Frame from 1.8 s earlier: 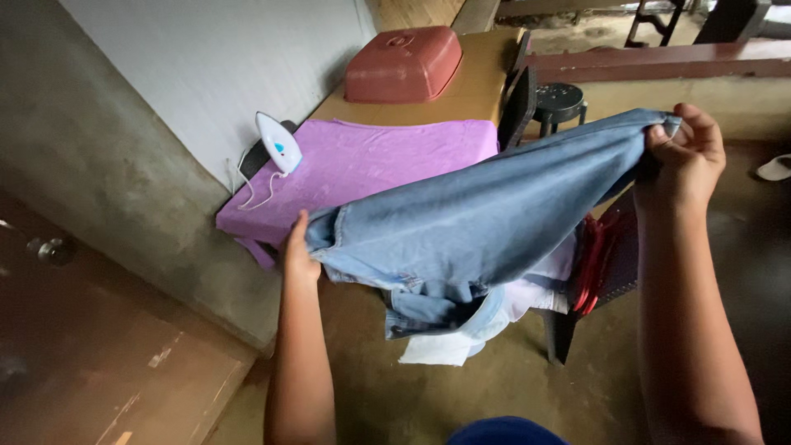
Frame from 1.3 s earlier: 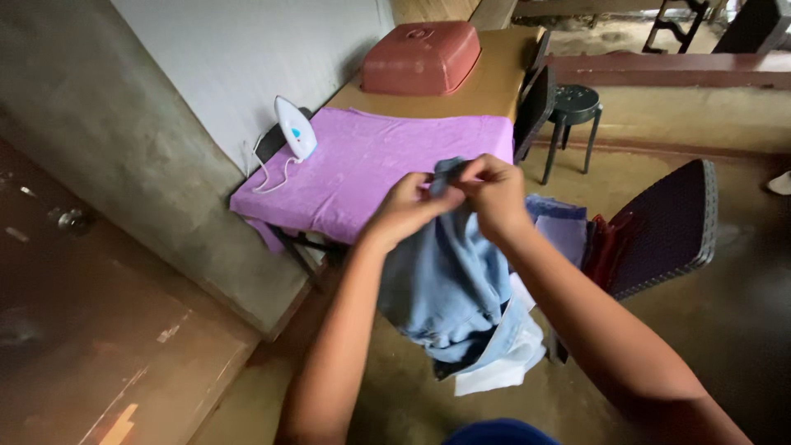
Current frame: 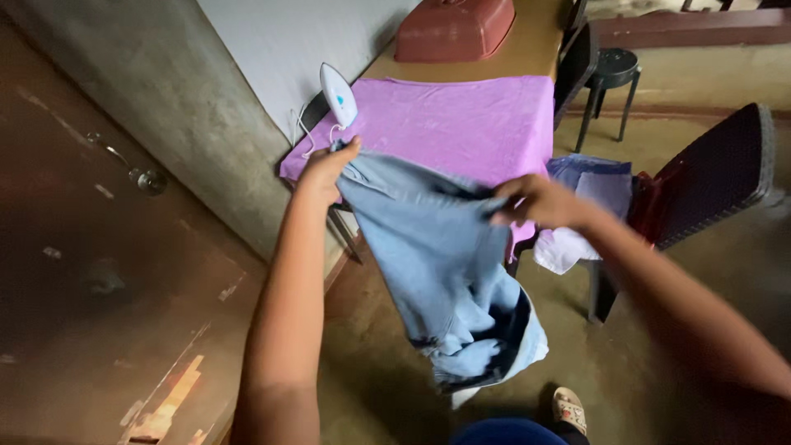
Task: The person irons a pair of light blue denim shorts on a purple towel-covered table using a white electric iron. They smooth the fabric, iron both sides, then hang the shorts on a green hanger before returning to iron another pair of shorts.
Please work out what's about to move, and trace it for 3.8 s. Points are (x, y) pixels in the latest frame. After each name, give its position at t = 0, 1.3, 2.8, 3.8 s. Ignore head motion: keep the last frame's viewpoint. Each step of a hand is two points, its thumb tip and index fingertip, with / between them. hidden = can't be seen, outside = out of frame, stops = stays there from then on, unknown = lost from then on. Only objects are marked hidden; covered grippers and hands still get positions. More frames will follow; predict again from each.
light blue denim shorts: (447, 266) (464, 270) (502, 255) (474, 233)
left hand: (359, 141)/(358, 150) (442, 149)/(430, 145) (464, 239)/(469, 220) (358, 200)/(377, 191)
right hand: (495, 220)/(492, 213) (493, 148)/(504, 147) (529, 184)/(487, 192) (568, 179)/(552, 180)

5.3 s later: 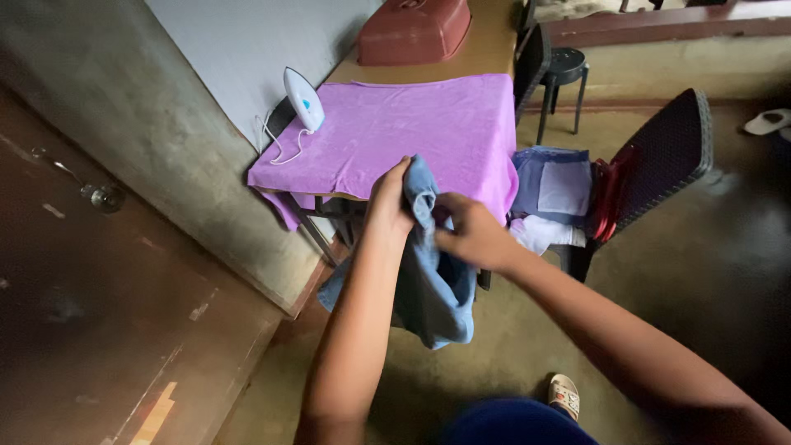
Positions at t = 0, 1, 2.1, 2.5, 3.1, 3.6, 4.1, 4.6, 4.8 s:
light blue denim shorts: (433, 272) (467, 267) (496, 257) (476, 251) (411, 232) (438, 241) (450, 239) (467, 233) (424, 220)
left hand: (407, 156)/(413, 164) (402, 182)/(394, 186) (455, 167)/(449, 147) (423, 138)/(418, 126) (251, 164)/(252, 167) (255, 208)/(253, 200) (354, 216)/(341, 184) (444, 114)/(435, 106) (388, 82)/(384, 70)
right hand: (439, 236)/(430, 208) (505, 158)/(480, 146) (529, 130)/(508, 128) (533, 250)/(510, 273) (551, 187)/(542, 179) (545, 178)/(535, 167) (501, 131)/(487, 133) (497, 173)/(526, 154) (497, 245)/(506, 244)

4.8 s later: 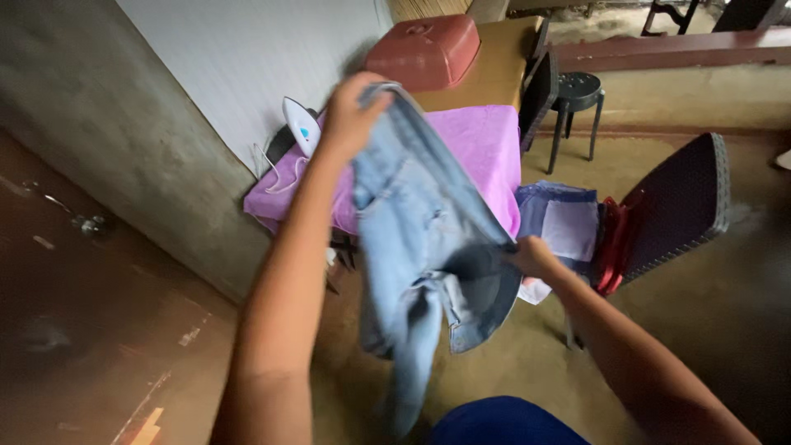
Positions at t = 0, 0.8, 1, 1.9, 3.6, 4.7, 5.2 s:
light blue denim shorts: (426, 235) (401, 196) (411, 220) (385, 281) (317, 92) (388, 112) (409, 145)
left hand: (387, 98)/(383, 87) (273, 162)/(269, 163) (330, 189)/(302, 164) (384, 193)/(403, 182) unknown
right hand: (501, 258)/(511, 257) (506, 78)/(497, 65) (451, 115)/(436, 94) (405, 238)/(402, 240) (366, 123)/(353, 127) (450, 57)/(467, 39) (427, 157)/(443, 151)

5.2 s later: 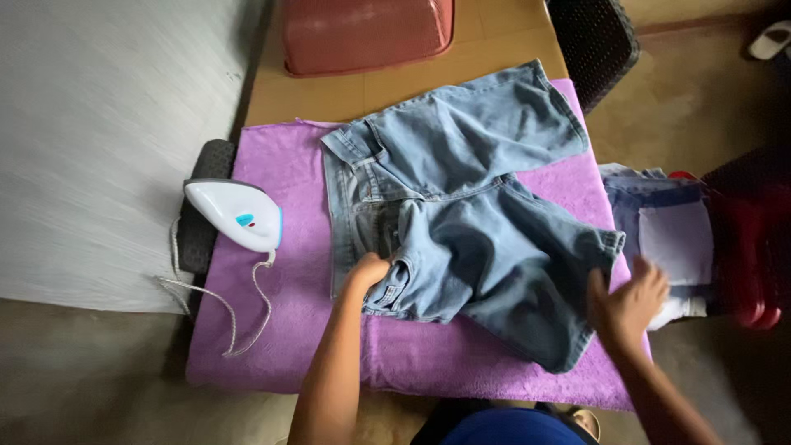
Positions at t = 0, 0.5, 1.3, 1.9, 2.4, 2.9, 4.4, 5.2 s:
light blue denim shorts: (470, 204) (465, 193) (468, 162) (463, 196) (461, 200) (457, 212) (466, 207) (466, 207)
left hand: (398, 252)/(380, 270) (328, 224)/(319, 210) (299, 174)/(305, 175) (326, 290)/(322, 294) (314, 282)/(306, 283) (622, 345)/(582, 336) (469, 294)/(449, 276) (498, 284)/(494, 251)
right hand: (591, 273)/(627, 260) (645, 239)/(650, 242) (661, 153)/(667, 153) (617, 309)/(624, 298) (609, 357)/(604, 347) (617, 242)/(606, 211) (494, 299)/(485, 271) (541, 299)/(555, 269)

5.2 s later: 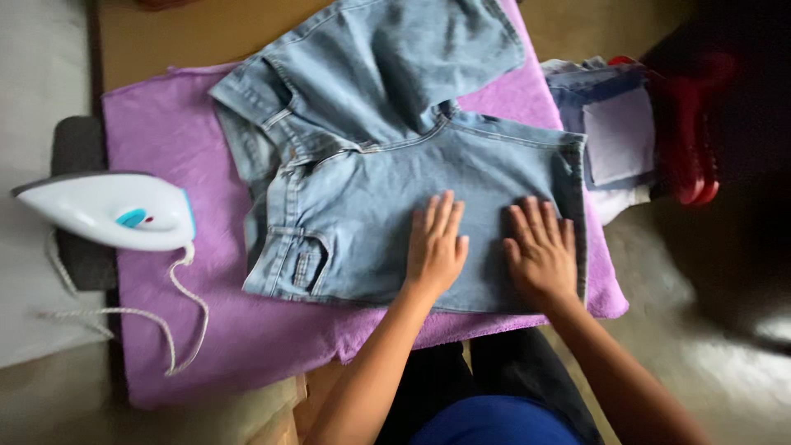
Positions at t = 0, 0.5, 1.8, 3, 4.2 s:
light blue denim shorts: (402, 148) (402, 148) (410, 141) (410, 147) (420, 157)
left hand: (459, 235)/(449, 199) (370, 195)/(348, 167) (318, 197)/(309, 187) (233, 153)/(220, 148) (384, 235)/(377, 205)
right hand: (506, 241)/(516, 204) (417, 213)/(427, 175) (320, 150)/(307, 127) (299, 224)/(294, 188) (415, 243)/(426, 209)

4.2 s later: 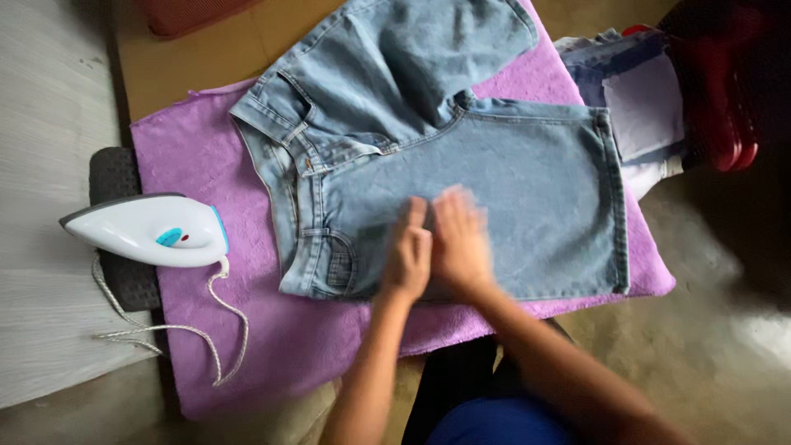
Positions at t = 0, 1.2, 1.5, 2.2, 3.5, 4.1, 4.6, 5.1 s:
light blue denim shorts: (433, 148) (433, 148) (433, 148) (433, 148) (401, 162) (390, 173) (360, 182) (324, 197)
white electric iron: (153, 231) (153, 231) (153, 231) (153, 231) (400, 320) (337, 304) (332, 315) (333, 321)
left hand: (414, 230)/(402, 201) (401, 273)/(376, 247) (381, 281)/(344, 248) (197, 269)/(162, 275) (289, 297)/(281, 304) (288, 306)/(283, 307) (285, 313)/(281, 310) (253, 336)/(250, 335)
right hand: (444, 235)/(451, 198) (453, 288)/(447, 251) (366, 240)/(353, 211) (247, 277)/(220, 244) (381, 353)/(372, 292) (299, 323)/(277, 274) (299, 334)/(282, 283) (302, 342)/(282, 288)

